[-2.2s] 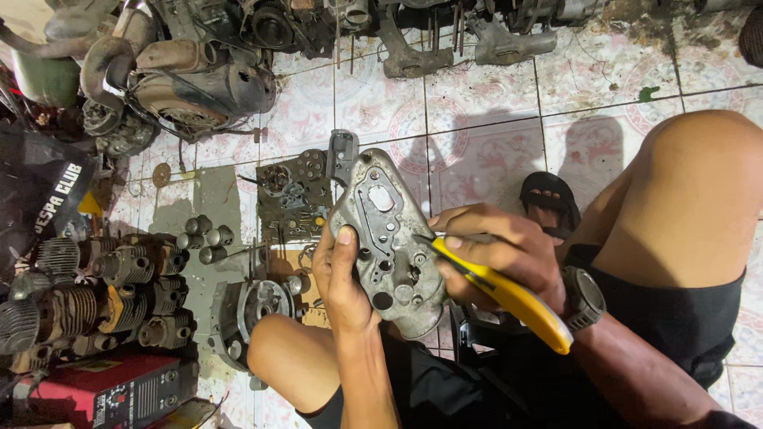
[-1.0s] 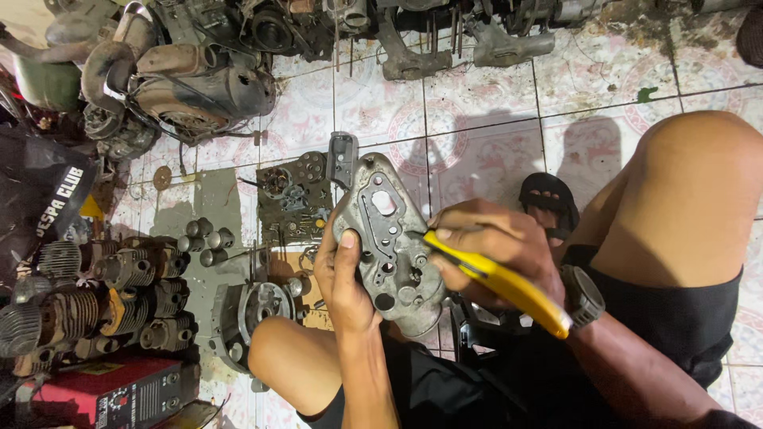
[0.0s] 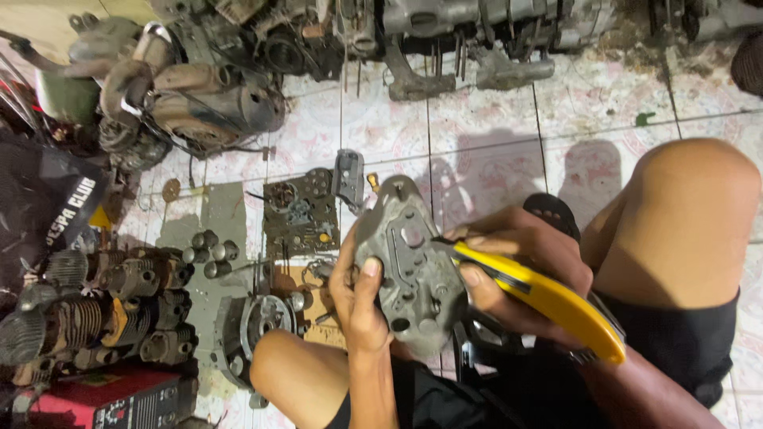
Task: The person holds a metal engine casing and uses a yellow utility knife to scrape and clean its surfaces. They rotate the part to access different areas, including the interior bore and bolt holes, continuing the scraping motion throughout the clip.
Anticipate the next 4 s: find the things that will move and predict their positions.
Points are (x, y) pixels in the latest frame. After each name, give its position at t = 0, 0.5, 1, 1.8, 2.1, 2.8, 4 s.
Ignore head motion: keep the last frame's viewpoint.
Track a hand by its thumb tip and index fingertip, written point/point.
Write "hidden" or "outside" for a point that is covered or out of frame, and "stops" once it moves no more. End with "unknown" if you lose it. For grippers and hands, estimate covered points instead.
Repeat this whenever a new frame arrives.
grey metal engine casing: (410, 265) (408, 273) (403, 256) (395, 250) (395, 250) (389, 241) (403, 260)
yellow utility knife: (539, 294) (535, 305) (492, 298) (490, 278) (489, 291) (491, 278) (507, 290)
left hand: (374, 269)/(364, 220) (376, 275)/(369, 228) (386, 265)/(362, 223) (383, 258)/(357, 222) (381, 258)/(359, 223) (389, 259)/(352, 227) (375, 255)/(371, 221)
right hand: (467, 273)/(469, 247) (456, 287)/(460, 258) (422, 268)/(432, 240) (420, 257)/(429, 237) (419, 268)/(423, 247) (424, 252)/(430, 242) (429, 282)/(427, 254)

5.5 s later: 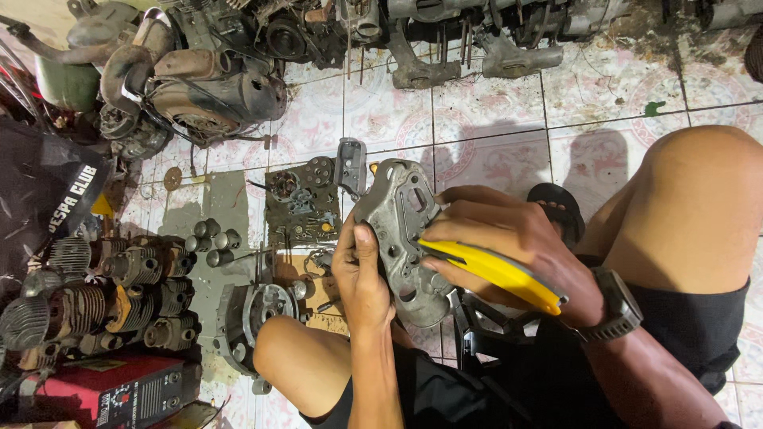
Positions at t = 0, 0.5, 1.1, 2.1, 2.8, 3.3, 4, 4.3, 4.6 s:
grey metal engine casing: (402, 241) (401, 240) (399, 237) (400, 234) (392, 229) (393, 231) (384, 223) stops
yellow utility knife: (494, 271) (492, 269) (491, 273) (506, 267) (480, 287) (482, 280) (495, 282) (499, 282) (504, 281)
left hand: (362, 235)/(371, 206) (359, 233)/(372, 206) (358, 237)/(368, 206) (350, 237)/(375, 232) (358, 241)/(375, 228) (366, 249)/(375, 222) (371, 260)/(370, 251) (374, 265)/(370, 254) (378, 266)/(369, 253)
right hand: (424, 268)/(424, 248) (423, 269)/(423, 246) (426, 278)/(425, 246) (440, 273)/(446, 241) (429, 263)/(426, 242) (429, 259)/(426, 234) (436, 266)/(430, 241) (436, 265)/(441, 255) (440, 276)/(440, 225)

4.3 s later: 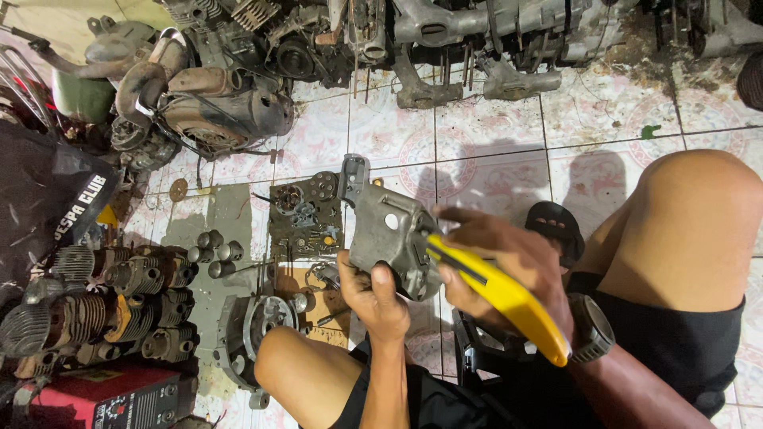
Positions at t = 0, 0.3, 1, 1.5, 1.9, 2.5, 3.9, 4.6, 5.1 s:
grey metal engine casing: (391, 236) (391, 237) (391, 240) (391, 237) (392, 241) (396, 242) (392, 247) (436, 224) (448, 213)
yellow utility knife: (501, 293) (506, 292) (505, 293) (501, 297) (497, 295) (502, 281) (508, 266) (498, 212) (505, 202)
left hand: (380, 276)/(375, 266) (383, 277)/(374, 265) (383, 278)/(374, 272) (386, 267)/(376, 264) (388, 262)/(378, 265) (395, 257)/(384, 262) (358, 252)/(372, 262) (323, 243)/(349, 257) (448, 279)/(419, 216)
right hand: (440, 276)/(445, 266) (444, 287)/(445, 238) (443, 269)/(453, 250) (446, 280)/(444, 241) (447, 273)/(438, 256) (449, 277)/(446, 248) (449, 265)/(456, 245) (449, 221)/(472, 191) (453, 197)/(483, 182)

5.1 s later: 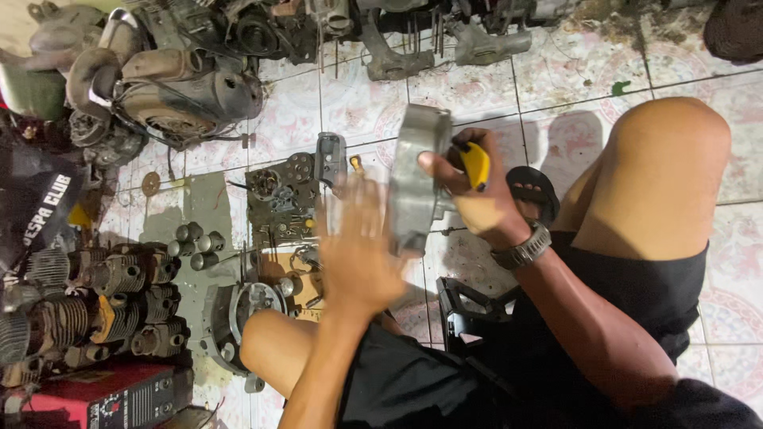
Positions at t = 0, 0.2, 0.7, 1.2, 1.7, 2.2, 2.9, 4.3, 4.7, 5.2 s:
grey metal engine casing: (418, 179) (426, 168) (444, 154) (414, 162) (389, 178) (393, 165) (401, 159) (411, 182) (404, 187) (416, 188)
yellow utility knife: (475, 163) (489, 152) (506, 149) (531, 151) (494, 160) (497, 169) (523, 160) (517, 160) (514, 161) (504, 165)
left hand: (420, 245)/(388, 183) (357, 225)/(350, 196) (340, 224)/(341, 184) (392, 224)/(345, 179) (296, 217)/(305, 172) (381, 216)/(280, 185) (354, 213)/(279, 154) (326, 183)/(358, 177) (353, 214)/(348, 178) (363, 194)/(379, 191)
right hand: (421, 162)/(453, 145) (433, 142)/(462, 133) (458, 128)/(491, 127) (499, 129)/(519, 125) (441, 179)/(485, 124) (427, 193)/(493, 133) (457, 174)/(519, 122) (463, 150)/(502, 117) (460, 156)/(494, 124) (448, 164)/(492, 128)

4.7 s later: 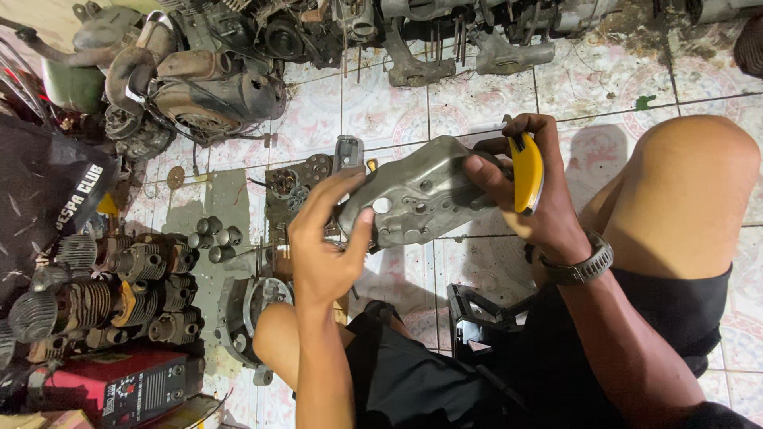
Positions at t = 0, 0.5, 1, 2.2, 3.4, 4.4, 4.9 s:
grey metal engine casing: (417, 193) (429, 194) (426, 183) (419, 172) (419, 173) (416, 177) (415, 170)
left hand: (367, 217)/(364, 183) (378, 199)/(394, 196) (354, 209)/(356, 199) (338, 220)/(301, 208) (365, 173)/(356, 154) (305, 225)/(334, 231) (330, 240)/(329, 222)
right hand: (473, 165)/(508, 135) (461, 172)/(505, 138) (476, 164)/(518, 133) (486, 148)/(508, 145) (491, 138)/(508, 132) (484, 141)/(489, 142) (490, 139)/(484, 145)

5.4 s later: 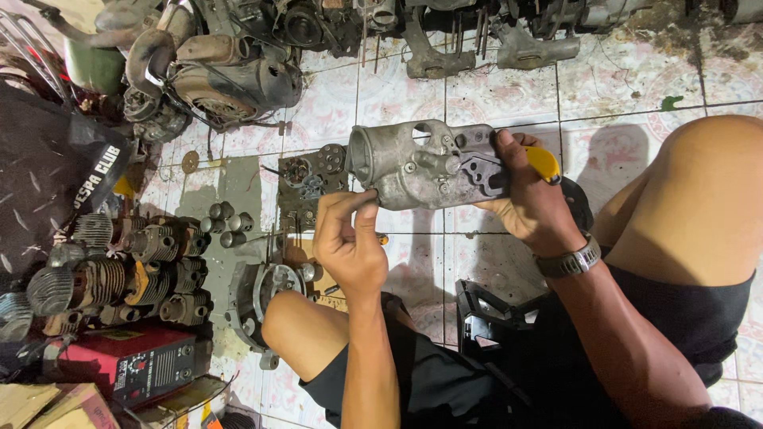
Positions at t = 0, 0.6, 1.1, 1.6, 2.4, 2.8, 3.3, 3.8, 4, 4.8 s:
grey metal engine casing: (432, 164) (437, 154) (438, 152) (401, 179) (397, 203) (382, 203) (377, 204) (389, 201) (393, 195) (389, 202)
yellow utility knife: (542, 163) (552, 158) (550, 156) (485, 186) (456, 203) (433, 208) (439, 206) (449, 207) (454, 209) (465, 220)
left hand: (370, 207)/(372, 200) (355, 208)/(366, 193) (373, 194)/(372, 187) (364, 199)/(369, 165) (363, 182)/(366, 161) (350, 186)/(357, 167) (344, 192)/(354, 177) (388, 208)/(335, 179) (387, 205)/(339, 173) (407, 245)/(343, 179)
right hand: (508, 139)/(503, 149) (509, 122)/(507, 134) (513, 129)/(497, 144) (463, 165)/(447, 180) (403, 207)/(434, 164) (378, 216)/(422, 178) (387, 216)/(431, 165) (399, 230)/(425, 188) (398, 227)/(428, 181) (417, 243)/(433, 191)

